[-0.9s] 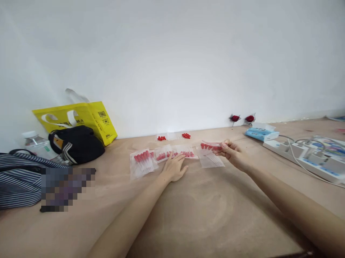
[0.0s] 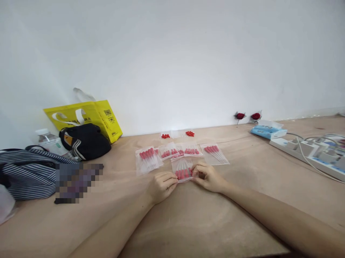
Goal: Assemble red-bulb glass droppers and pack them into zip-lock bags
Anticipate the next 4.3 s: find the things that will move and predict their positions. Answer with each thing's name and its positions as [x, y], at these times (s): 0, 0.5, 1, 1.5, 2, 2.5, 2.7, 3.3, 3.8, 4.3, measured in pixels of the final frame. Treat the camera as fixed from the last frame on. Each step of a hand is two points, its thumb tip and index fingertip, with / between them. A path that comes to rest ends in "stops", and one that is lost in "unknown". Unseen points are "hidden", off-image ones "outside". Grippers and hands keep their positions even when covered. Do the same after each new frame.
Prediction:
zip-lock bag of red-bulb droppers: [183, 170] [184, 170] [183, 169] [183, 168] [184, 168] [182, 167] [181, 166] [182, 168] [186, 171] [201, 145]
left hand: [177, 182]/[180, 185] [175, 180]/[178, 183] [174, 179]/[177, 183] [175, 178]/[177, 181] [177, 178]/[179, 180] [179, 177]/[181, 179] [178, 177]/[181, 178] [175, 178]/[178, 181] [181, 185]/[184, 184] [176, 179]/[178, 177]
right hand: [193, 179]/[195, 180] [195, 177]/[197, 179] [197, 173]/[199, 177] [200, 173]/[198, 176] [196, 175]/[195, 176] [186, 176]/[186, 177] [182, 176]/[184, 179] [199, 170]/[201, 173] [196, 178]/[193, 178] [212, 153]/[209, 151]

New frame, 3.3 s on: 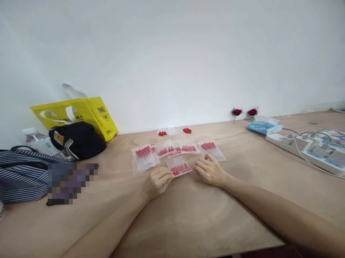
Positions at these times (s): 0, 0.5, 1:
zip-lock bag of red-bulb droppers: [178, 166] [183, 169] [197, 143]
left hand: [172, 176]/[174, 179] [178, 183]/[180, 182] [173, 177]/[175, 175]
right hand: [196, 168]/[198, 171] [193, 176]/[190, 175] [209, 149]/[206, 148]

